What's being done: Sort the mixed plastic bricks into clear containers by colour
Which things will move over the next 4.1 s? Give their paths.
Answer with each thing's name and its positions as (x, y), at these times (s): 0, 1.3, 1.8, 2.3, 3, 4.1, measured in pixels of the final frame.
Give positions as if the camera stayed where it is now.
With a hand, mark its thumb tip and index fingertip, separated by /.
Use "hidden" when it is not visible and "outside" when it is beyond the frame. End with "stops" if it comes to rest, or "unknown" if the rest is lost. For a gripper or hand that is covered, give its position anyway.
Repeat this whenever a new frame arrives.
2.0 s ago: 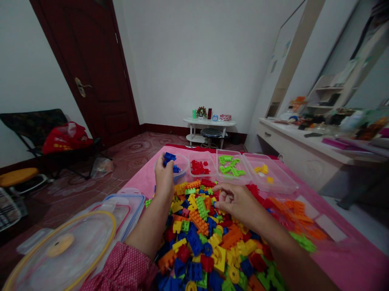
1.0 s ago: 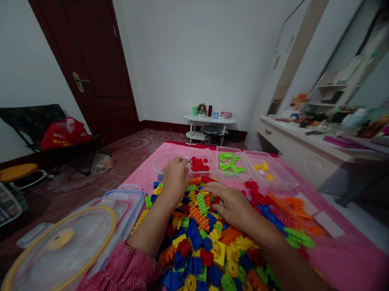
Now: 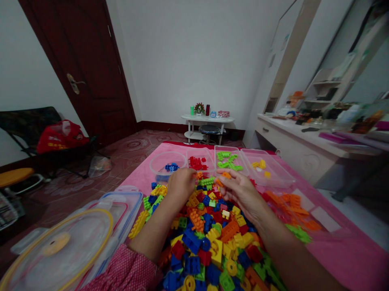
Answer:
small yellow bricks: hidden hidden (224, 209) (226, 181) (244, 167) hidden
left hand: (195, 179)/(198, 175) (232, 237)/(243, 221) (223, 214)/(230, 209) (222, 174)/(222, 176) (227, 188)/(227, 185) (216, 191)/(218, 188)
right hand: (219, 177)/(218, 172) (253, 193)/(250, 187) (243, 226)/(235, 217) (231, 184)/(233, 179) (243, 168)/(249, 166) (231, 210)/(225, 197)

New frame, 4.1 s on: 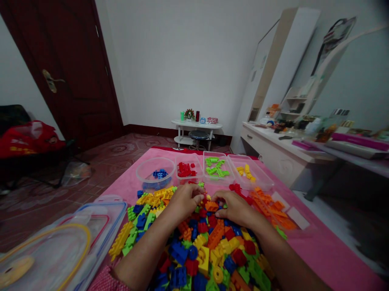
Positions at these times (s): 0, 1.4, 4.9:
small red brick: (220, 205) (198, 161) hidden
left hand: (204, 197)/(205, 195) (196, 193)/(198, 194) unknown
right hand: (217, 216)/(212, 203) (204, 162)/(206, 159) (111, 257)/(127, 201)

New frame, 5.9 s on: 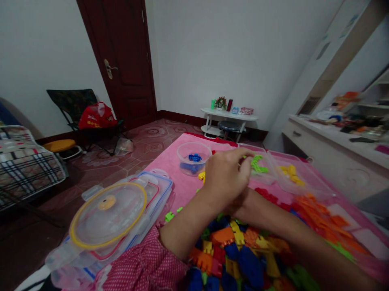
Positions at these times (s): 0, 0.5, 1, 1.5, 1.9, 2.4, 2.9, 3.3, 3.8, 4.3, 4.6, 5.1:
long yellow brick: (216, 197) (268, 197) (263, 191) (271, 192) (269, 199) (267, 195) (301, 183) (306, 173) (306, 173) (306, 173) (306, 173) hidden
small yellow brick: hidden hidden hidden (231, 171) (255, 180) (276, 184) (311, 170) hidden hidden hidden hidden hidden
green brick: hidden hidden hidden hidden hidden hidden hidden hidden hidden hidden (246, 190) (260, 184)
left hand: (249, 159)/(256, 157) (224, 172)/(231, 167) (222, 184)/(230, 181) (231, 176)/(236, 165) (261, 185)/(259, 176) (247, 180)/(250, 178) (232, 181)/(232, 174) (228, 180)/(230, 173) (231, 192)/(239, 180) (231, 185)/(241, 185) (240, 190)/(246, 186) (251, 226)/(240, 212)
right hand: (220, 204)/(215, 199) (258, 197)/(249, 194) (254, 190)/(247, 186) (266, 180)/(258, 180) (264, 183)/(254, 178) (265, 182)/(259, 179) (296, 170)/(289, 168) (308, 161)/(309, 158) (249, 196)/(244, 175) (256, 199)/(244, 183) (249, 197)/(245, 185) (270, 181)/(272, 187)

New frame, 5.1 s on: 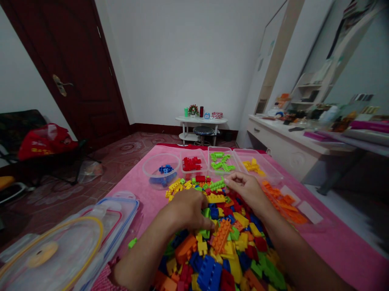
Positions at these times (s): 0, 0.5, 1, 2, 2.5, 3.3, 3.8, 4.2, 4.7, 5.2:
green brick: (206, 222) (204, 188) (218, 188) hidden hidden hidden hidden hidden hidden hidden
green brick: (218, 185) (219, 197) (222, 197) hidden hidden hidden hidden hidden hidden hidden
bunch of yellow bricks: hidden hidden hidden (214, 202) (217, 206) (211, 193) (208, 190) (219, 182) (251, 156) (253, 166)
left hand: (213, 229)/(203, 217) (203, 187)/(204, 176) (217, 188)/(220, 182) (190, 191)/(195, 192) (219, 213)/(221, 201) (212, 186)/(212, 193) (209, 173)/(221, 183) unknown
right hand: (224, 181)/(228, 185) (219, 184)/(216, 179) (220, 184)/(216, 184) (211, 190)/(209, 180) (225, 162)/(226, 156) (229, 209)/(228, 213) (213, 199)/(216, 199) (215, 192)/(226, 191) (255, 154)/(254, 156) (297, 213)/(291, 207)

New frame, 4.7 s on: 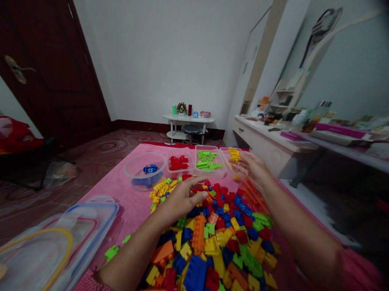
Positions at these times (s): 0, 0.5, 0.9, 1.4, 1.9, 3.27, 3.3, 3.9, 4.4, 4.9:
bunch of yellow bricks: (235, 154) (237, 164) (237, 164) (237, 164) (237, 164) hidden hidden hidden hidden hidden
bunch of red bricks: hidden hidden hidden hidden hidden hidden hidden (207, 199) (207, 184) (184, 181)
left hand: (207, 194)/(209, 179) (208, 210)/(212, 196) (208, 210)/(212, 198) (208, 209)/(212, 196) (208, 195)/(208, 182) (189, 192)/(195, 184) (189, 192)/(195, 184) (189, 187)/(195, 184) (190, 172)/(200, 178) (187, 175)/(188, 177)
right hand: (239, 153)/(237, 155) (273, 207)/(268, 202) (278, 247)/(277, 242) (255, 237)/(256, 214) (207, 217)/(211, 191) (210, 198)/(199, 190) (208, 197)/(199, 190) (205, 205)/(204, 199) (201, 186)/(200, 182) (205, 179)/(203, 171)

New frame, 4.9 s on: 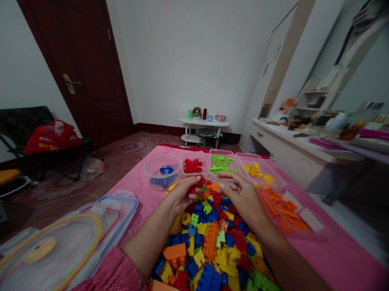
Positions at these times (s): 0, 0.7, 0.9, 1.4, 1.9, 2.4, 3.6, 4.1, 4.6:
bunch of red bricks: (198, 184) (200, 166) (195, 166) stops
orange bricks: hidden hidden hidden hidden (225, 194) (214, 197) hidden hidden hidden
left hand: (202, 179)/(202, 180) (200, 157)/(200, 157) (210, 183)/(211, 178) (206, 197)/(207, 195) (214, 189)/(208, 192) (220, 191)/(212, 193) (200, 194)/(196, 194) (198, 195)/(196, 191) (212, 190)/(202, 201)
right hand: (221, 184)/(218, 176) (228, 183)/(223, 178) (222, 192)/(214, 184) (217, 198)/(208, 192) (231, 196)/(224, 196) (215, 201)/(210, 189) (233, 197)/(230, 195) (219, 203)/(212, 195) (216, 206)/(209, 198)

